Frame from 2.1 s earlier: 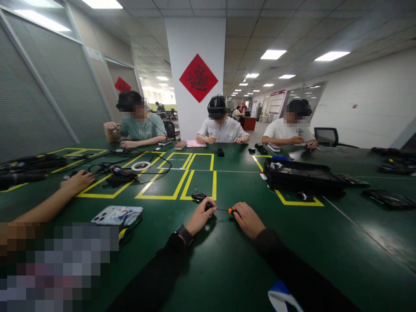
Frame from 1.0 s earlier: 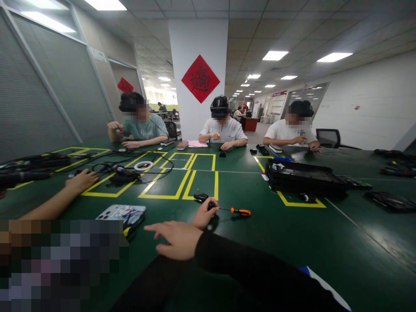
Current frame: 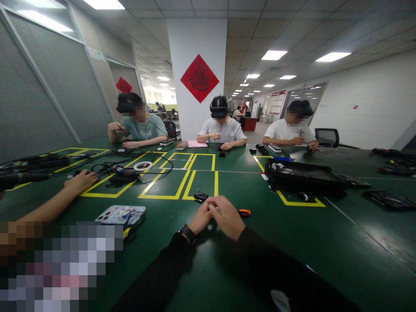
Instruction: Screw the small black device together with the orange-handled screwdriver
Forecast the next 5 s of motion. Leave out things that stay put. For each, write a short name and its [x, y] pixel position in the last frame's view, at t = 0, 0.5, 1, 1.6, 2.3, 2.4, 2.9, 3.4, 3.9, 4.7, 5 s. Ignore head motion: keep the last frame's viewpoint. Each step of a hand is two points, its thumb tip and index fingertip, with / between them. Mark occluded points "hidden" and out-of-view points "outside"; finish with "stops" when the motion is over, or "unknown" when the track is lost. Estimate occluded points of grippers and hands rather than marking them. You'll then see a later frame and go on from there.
right hand: [212, 208]/[206, 204] [238, 214]/[236, 211] [237, 213]/[234, 213] [238, 214]/[235, 211] [238, 214]/[236, 211] stops

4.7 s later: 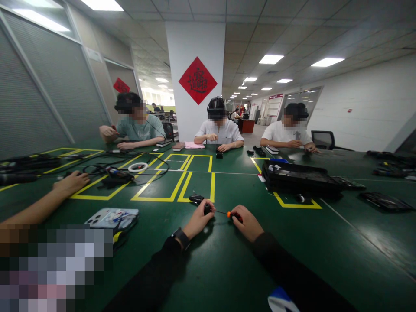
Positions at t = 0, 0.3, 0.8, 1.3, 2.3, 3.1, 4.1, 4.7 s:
right hand: [235, 218]/[231, 216] [233, 220]/[230, 214] [234, 219]/[231, 214] [234, 218]/[231, 211] [233, 218]/[230, 214] [235, 212]/[236, 215] [237, 214]/[240, 214] [236, 215]/[232, 208]

